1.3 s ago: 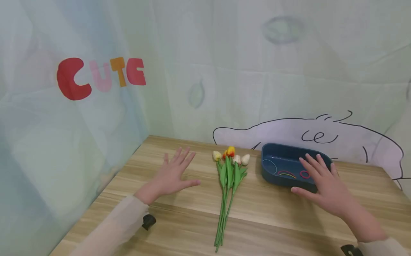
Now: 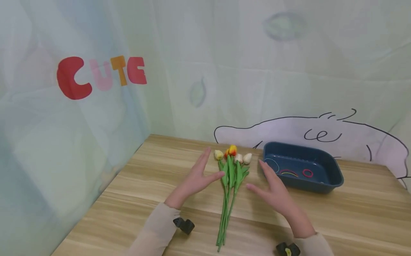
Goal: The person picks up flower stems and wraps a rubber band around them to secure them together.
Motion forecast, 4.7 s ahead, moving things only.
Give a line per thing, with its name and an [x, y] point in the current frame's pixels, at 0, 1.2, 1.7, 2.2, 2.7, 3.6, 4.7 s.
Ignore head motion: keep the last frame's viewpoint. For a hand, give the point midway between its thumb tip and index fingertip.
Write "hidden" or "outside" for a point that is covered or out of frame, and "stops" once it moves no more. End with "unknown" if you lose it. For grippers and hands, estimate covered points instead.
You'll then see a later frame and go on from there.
bunch of artificial tulips: [231, 181] [230, 181] [230, 181] [230, 181] [231, 181] [230, 182] [230, 168]
left hand: [209, 158] [221, 172] [220, 178] [221, 182] [224, 188] [225, 196] [228, 182]
right hand: [245, 171] [227, 184] [226, 190] [224, 193] [226, 193] [225, 194] [226, 181]

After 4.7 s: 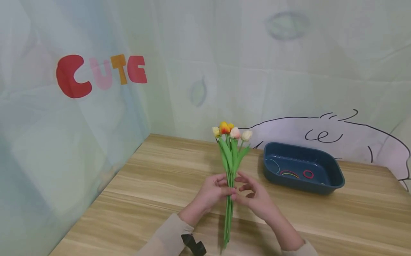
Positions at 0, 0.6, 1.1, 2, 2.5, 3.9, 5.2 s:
bunch of artificial tulips: [231, 168] [216, 156] [213, 155] [214, 156] [213, 161] [208, 161] [204, 159]
left hand: [228, 182] [218, 168] [218, 170] [218, 166] [222, 172] [218, 172] [213, 170]
right hand: [227, 181] [221, 182] [217, 188] [222, 190] [227, 197] [245, 189] [277, 161]

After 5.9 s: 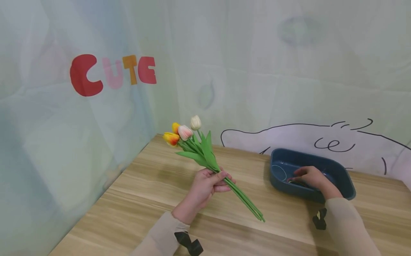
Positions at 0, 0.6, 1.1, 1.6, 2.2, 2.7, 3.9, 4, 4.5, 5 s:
large red rubber band: [293, 181] [293, 181] [295, 178] [295, 178] [294, 177] [297, 172] [286, 202] [281, 202] [275, 207] [275, 210]
right hand: [285, 176] [285, 181] [287, 177] [286, 174] [286, 174] [289, 165] [275, 189] [272, 191] [265, 197] [264, 198]

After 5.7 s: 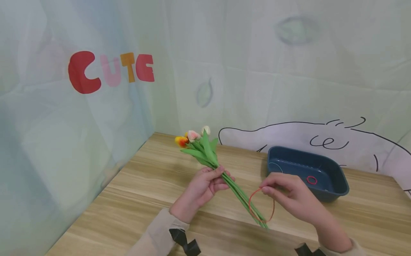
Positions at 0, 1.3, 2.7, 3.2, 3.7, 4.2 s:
bunch of artificial tulips: [213, 163] [231, 177] [245, 194] [237, 185] [221, 170] [204, 157]
large red rubber band: [261, 205] [254, 208] [260, 204] [256, 192] [259, 181] [237, 179]
left hand: [216, 169] [235, 185] [252, 211] [241, 203] [219, 185] [207, 162]
right hand: [253, 190] [237, 188] [239, 162] [252, 156] [276, 157] [242, 185]

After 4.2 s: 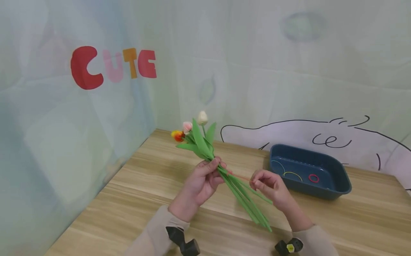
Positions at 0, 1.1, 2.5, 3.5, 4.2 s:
bunch of artificial tulips: [207, 155] [197, 149] [191, 146] [201, 149] [189, 146]
large red rubber band: [240, 177] [237, 180] [220, 178] [233, 185] [225, 172]
left hand: [210, 160] [210, 157] [200, 150] [205, 159] [198, 149]
right hand: [244, 183] [240, 200] [202, 212] [237, 180] [217, 193]

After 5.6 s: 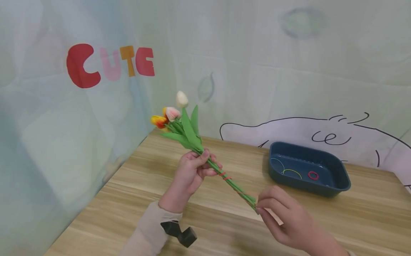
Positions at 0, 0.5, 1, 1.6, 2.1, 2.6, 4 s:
bunch of artificial tulips: [195, 145] [199, 147] [199, 148] [204, 152] [225, 165] [226, 166] [201, 160]
large red rubber band: [234, 186] [230, 190] [229, 191] [233, 197] [238, 207] [239, 211] [197, 198]
left hand: [202, 153] [202, 156] [201, 156] [206, 161] [223, 175] [228, 179] [200, 173]
right hand: [249, 207] [249, 213] [247, 215] [243, 216] [238, 213] [240, 224] [278, 183]

